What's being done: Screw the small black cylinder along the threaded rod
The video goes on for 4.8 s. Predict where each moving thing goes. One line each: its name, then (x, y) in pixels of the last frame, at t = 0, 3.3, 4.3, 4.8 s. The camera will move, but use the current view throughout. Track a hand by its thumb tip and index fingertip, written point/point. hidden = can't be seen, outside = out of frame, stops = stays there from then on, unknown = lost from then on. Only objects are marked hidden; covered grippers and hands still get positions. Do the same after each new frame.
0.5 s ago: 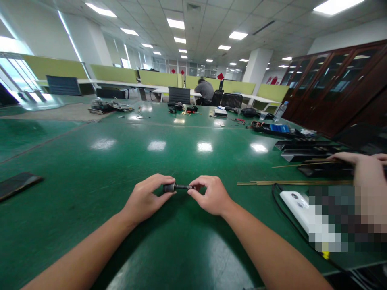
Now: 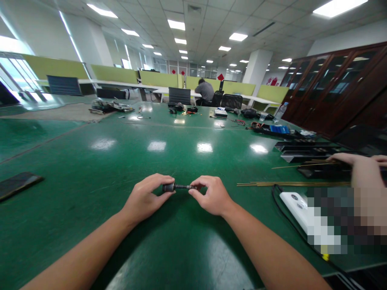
threaded rod with black and grey motor body: (175, 188) hidden hidden (148, 172)
right hand: (192, 190)/(190, 188) (182, 230)/(173, 214) (182, 230)/(173, 210) (195, 190)/(190, 176)

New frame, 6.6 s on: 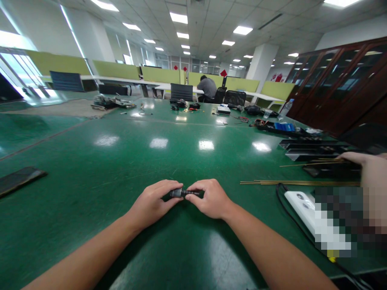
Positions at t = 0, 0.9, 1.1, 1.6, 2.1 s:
threaded rod with black and grey motor body: (181, 193) (178, 191) (178, 191) (176, 188) (175, 188)
left hand: (178, 199)/(182, 187) (177, 196)/(180, 185) (176, 196)/(179, 184) (175, 194)/(177, 182) (174, 193)/(176, 181)

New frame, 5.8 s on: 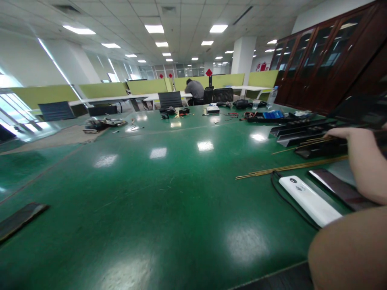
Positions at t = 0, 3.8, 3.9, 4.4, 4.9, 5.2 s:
threaded rod with black and grey motor body: hidden (165, 189) (167, 190) (177, 198) (176, 201) (175, 201)

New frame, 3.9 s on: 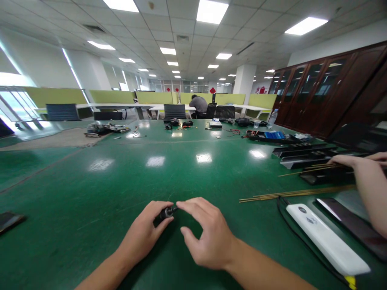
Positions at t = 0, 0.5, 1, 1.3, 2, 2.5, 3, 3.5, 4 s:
threaded rod with black and grey motor body: (166, 213) (177, 224) (175, 228) (174, 229) (174, 228) (173, 228) (171, 225) (169, 224) (168, 222)
left hand: (170, 218)/(173, 205) (175, 229)/(179, 219) (174, 232)/(177, 222) (172, 234)/(176, 223) (172, 232)/(175, 222) (170, 232)/(173, 221) (167, 229)/(170, 218) (166, 228)/(168, 217) (165, 227)/(166, 215)
right hand: (186, 232)/(176, 206) (183, 234)/(181, 221) (181, 232)/(178, 228) (180, 232)/(178, 229) (181, 232)/(179, 230) (182, 231)/(180, 228) (183, 228)/(181, 226) (185, 226)/(183, 225) (186, 225)/(183, 223)

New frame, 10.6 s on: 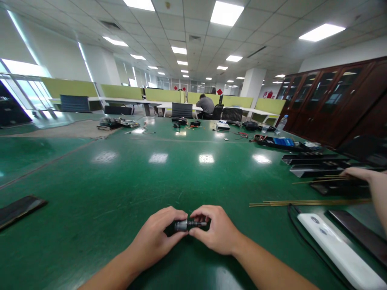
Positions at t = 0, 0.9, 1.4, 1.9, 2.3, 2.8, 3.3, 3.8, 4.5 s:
threaded rod with black and grey motor body: (186, 226) (186, 229) (186, 229) (185, 228) (185, 227) (183, 225) (182, 223) (181, 222) (179, 217)
small black cylinder: (192, 225) (191, 227) (192, 227) (193, 226) (192, 226) (193, 224) (194, 222) (195, 221) (198, 216)
left hand: (183, 231)/(187, 220) (183, 234)/(187, 224) (182, 233)/(186, 223) (181, 232)/(185, 222) (181, 231)/(185, 221) (180, 230)/(183, 220) (178, 228)/(182, 217) (176, 225)/(180, 215) (175, 223)/(178, 213)
right hand: (193, 232)/(191, 222) (192, 232)/(190, 229) (192, 231)/(191, 229) (193, 230)/(192, 229) (193, 231)/(192, 228) (194, 229)/(192, 227) (195, 226)/(193, 225) (196, 224)/(194, 223) (198, 221)/(196, 219)

